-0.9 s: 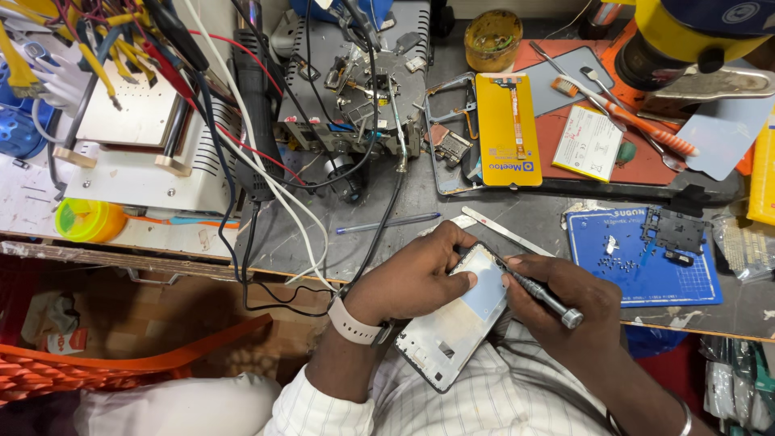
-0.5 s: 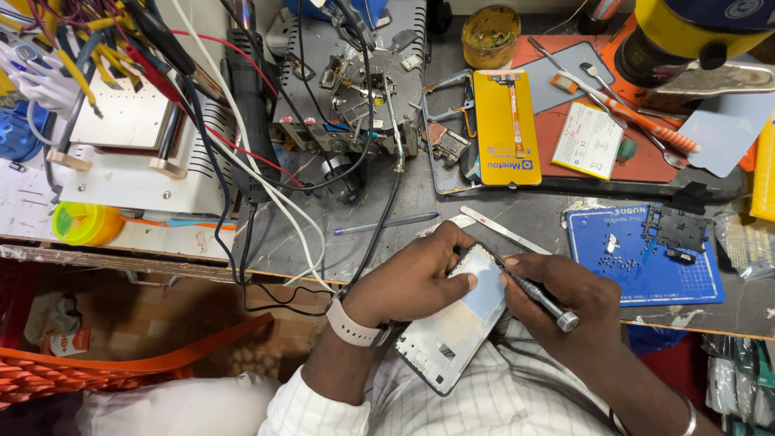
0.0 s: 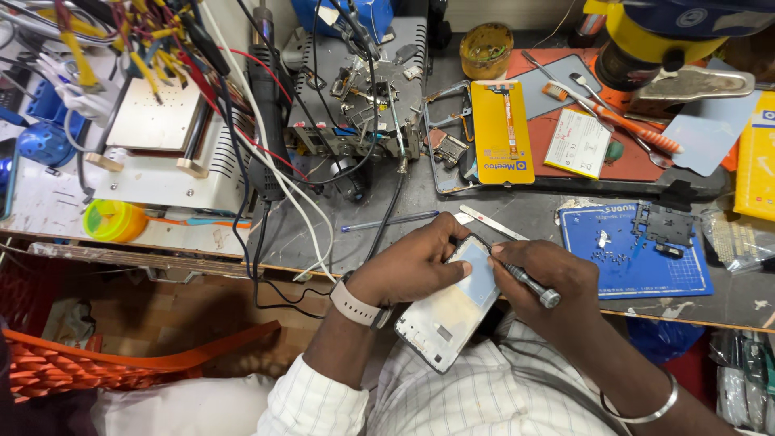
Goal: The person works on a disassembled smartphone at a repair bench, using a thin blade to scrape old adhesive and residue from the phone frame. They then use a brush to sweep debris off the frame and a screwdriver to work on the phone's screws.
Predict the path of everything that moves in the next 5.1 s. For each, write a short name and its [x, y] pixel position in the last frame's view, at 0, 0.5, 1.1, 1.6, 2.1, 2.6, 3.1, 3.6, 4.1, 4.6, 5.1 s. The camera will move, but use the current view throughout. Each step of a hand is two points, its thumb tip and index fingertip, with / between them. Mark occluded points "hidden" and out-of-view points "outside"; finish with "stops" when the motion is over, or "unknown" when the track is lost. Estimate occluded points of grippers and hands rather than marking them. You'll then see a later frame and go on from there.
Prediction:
thin metal-handled blade tool: [527, 280] [524, 274] [533, 273] [514, 283] [554, 262] [543, 302] [525, 295] [519, 288] [533, 293] [523, 285] [520, 281]
right hand: [495, 269]/[499, 254] [500, 268]/[501, 252] [498, 265]/[504, 248] [495, 271]/[497, 257] [513, 256]/[523, 240] [516, 290]/[530, 273] [503, 284]/[513, 269] [498, 280]/[505, 265] [506, 280]/[516, 271] [504, 274]/[514, 267] [497, 274]/[505, 265]

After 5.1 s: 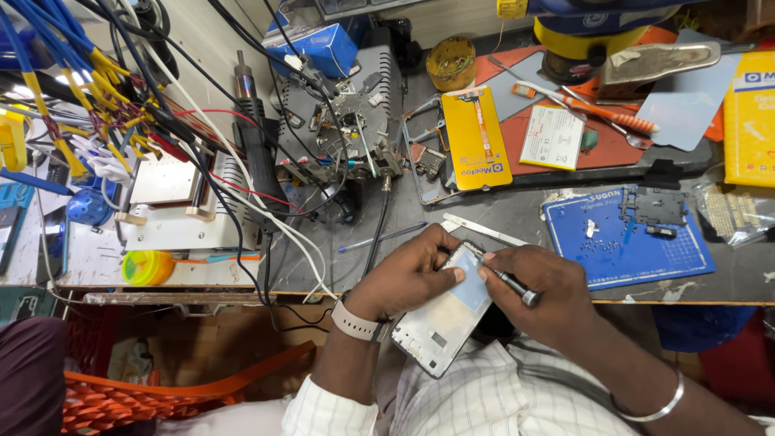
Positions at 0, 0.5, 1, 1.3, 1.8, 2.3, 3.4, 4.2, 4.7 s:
silver smartphone frame: [442, 310] [443, 308] [445, 308] [448, 308] [446, 308] [453, 300] [471, 302] [470, 302] [478, 303]
thin metal-handled blade tool: [509, 281] [510, 281] [502, 286] [507, 293] [507, 289] [550, 280] [515, 274] [516, 274] [516, 296]
left hand: [463, 274]/[462, 254] [461, 275]/[460, 257] [462, 274]/[460, 254] [463, 272]/[459, 253] [464, 274]/[461, 253] [460, 269]/[458, 241] [452, 250]/[451, 234] [452, 251]/[451, 235] [454, 256]/[445, 239]
right hand: [486, 276]/[492, 266] [487, 278]/[490, 265] [487, 276]/[491, 268] [487, 278]/[497, 278] [486, 278]/[496, 269] [517, 270]/[522, 256] [495, 268]/[501, 248] [496, 266]/[498, 246] [497, 287]/[498, 267]

